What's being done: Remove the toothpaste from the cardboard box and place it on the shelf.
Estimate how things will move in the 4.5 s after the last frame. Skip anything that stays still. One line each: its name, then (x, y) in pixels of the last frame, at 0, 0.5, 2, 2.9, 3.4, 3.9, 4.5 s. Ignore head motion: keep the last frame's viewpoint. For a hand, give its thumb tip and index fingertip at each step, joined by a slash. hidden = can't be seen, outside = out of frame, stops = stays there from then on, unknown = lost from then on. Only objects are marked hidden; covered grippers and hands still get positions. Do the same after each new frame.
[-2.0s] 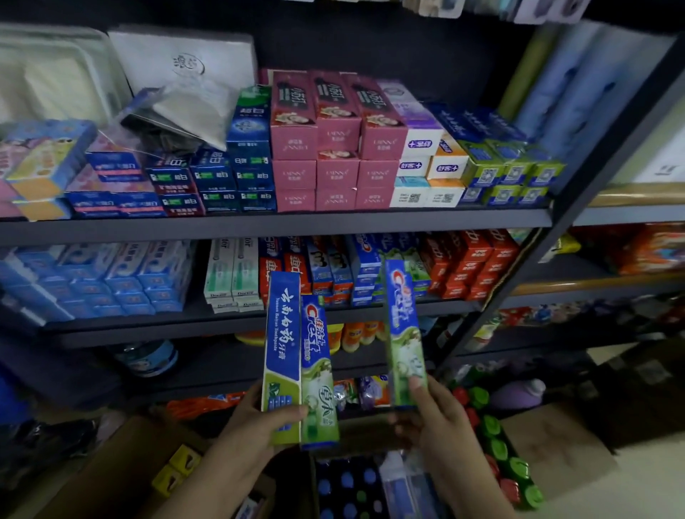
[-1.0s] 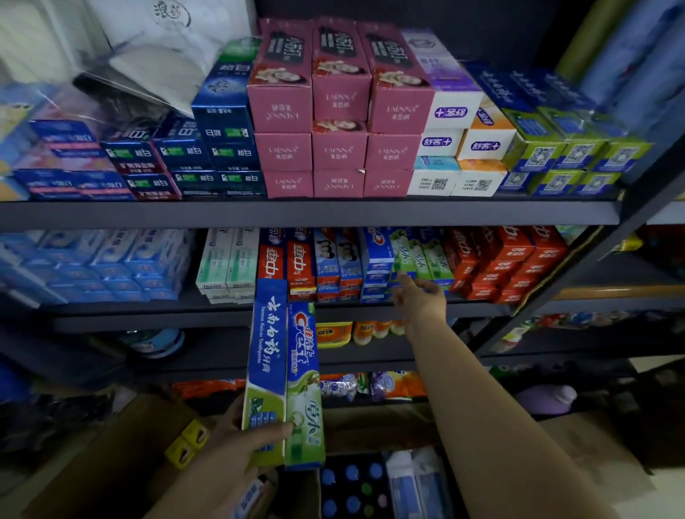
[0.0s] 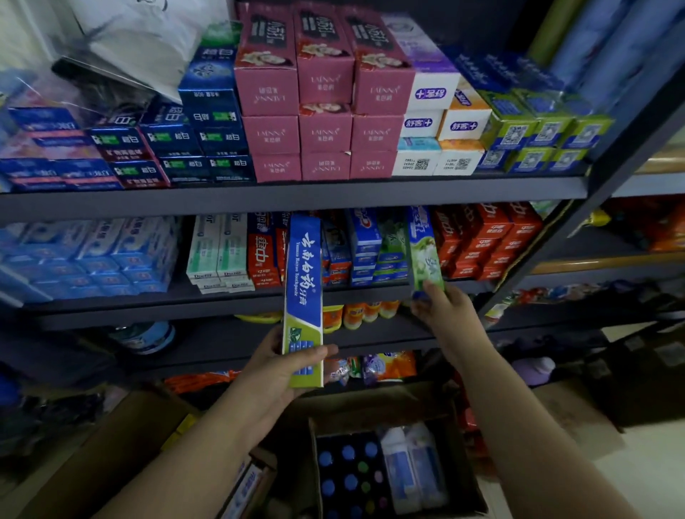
blue and lime Yunnan Baiyao toothpaste box: (304, 300) (289, 309) (307, 329) (567, 60) (518, 67) (504, 61) hidden
blue and green Crest toothpaste box: (424, 251) (412, 237) stops
left hand: (328, 356)/(318, 324) (316, 361)/(306, 332) (301, 366)/(305, 361) (338, 276)/(346, 272) (311, 296)/(317, 291) (299, 307)/(305, 303) (119, 475)/(112, 467)
right hand: (423, 281)/(416, 284) (412, 250)/(419, 249) (311, 408)/(309, 397) (598, 94)/(579, 136) (536, 84)/(540, 99) (533, 89)/(537, 100) (311, 382)/(311, 379)

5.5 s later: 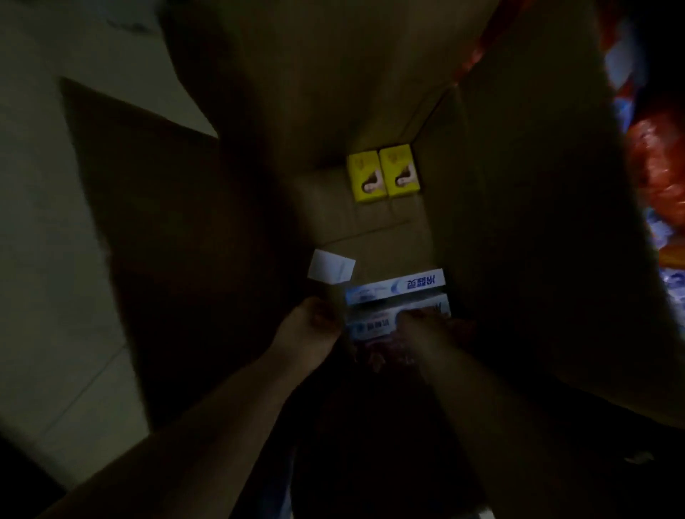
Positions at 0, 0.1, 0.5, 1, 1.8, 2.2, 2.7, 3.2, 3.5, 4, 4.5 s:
white and light blue toothpaste box: (395, 287) (395, 287) (393, 288) (392, 289) (385, 290) (392, 240) hidden hidden hidden hidden hidden
white and light blue toothpaste box: (394, 320) (395, 317) (394, 316) (393, 315) (386, 316) (393, 291) hidden hidden hidden hidden hidden

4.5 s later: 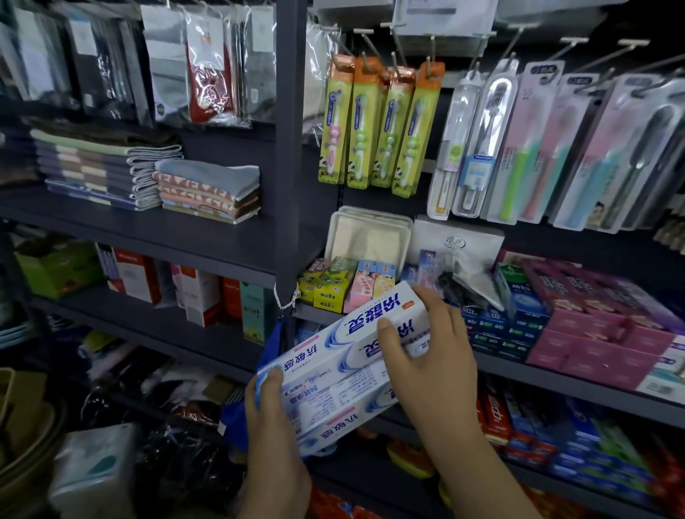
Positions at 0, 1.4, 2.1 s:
white and light blue toothpaste box: (342, 342) (348, 315) (388, 340)
white and light blue toothpaste box: (351, 396) (375, 347) (417, 377)
left hand: (276, 363)/(274, 355) (303, 339)/(299, 335) (366, 378)/(368, 360)
right hand: (384, 322)/(406, 284) (410, 284)/(460, 259) (400, 355)/(431, 332)

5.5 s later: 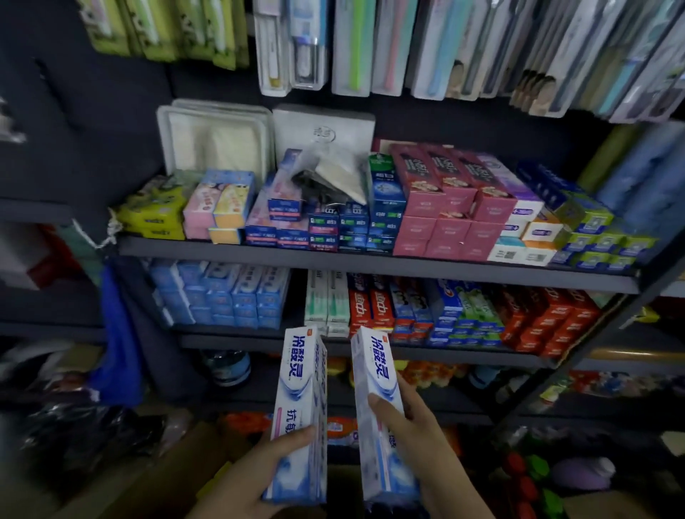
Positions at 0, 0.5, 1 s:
white and light blue toothpaste box: (382, 415) (347, 418) (313, 421)

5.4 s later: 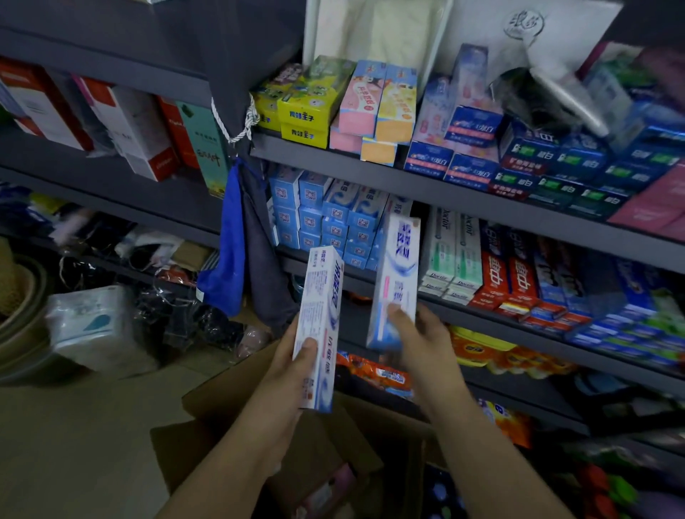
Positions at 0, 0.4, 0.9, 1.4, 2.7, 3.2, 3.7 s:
white and light blue toothpaste box: hidden (311, 327) (318, 308) (339, 305) (366, 207) stops

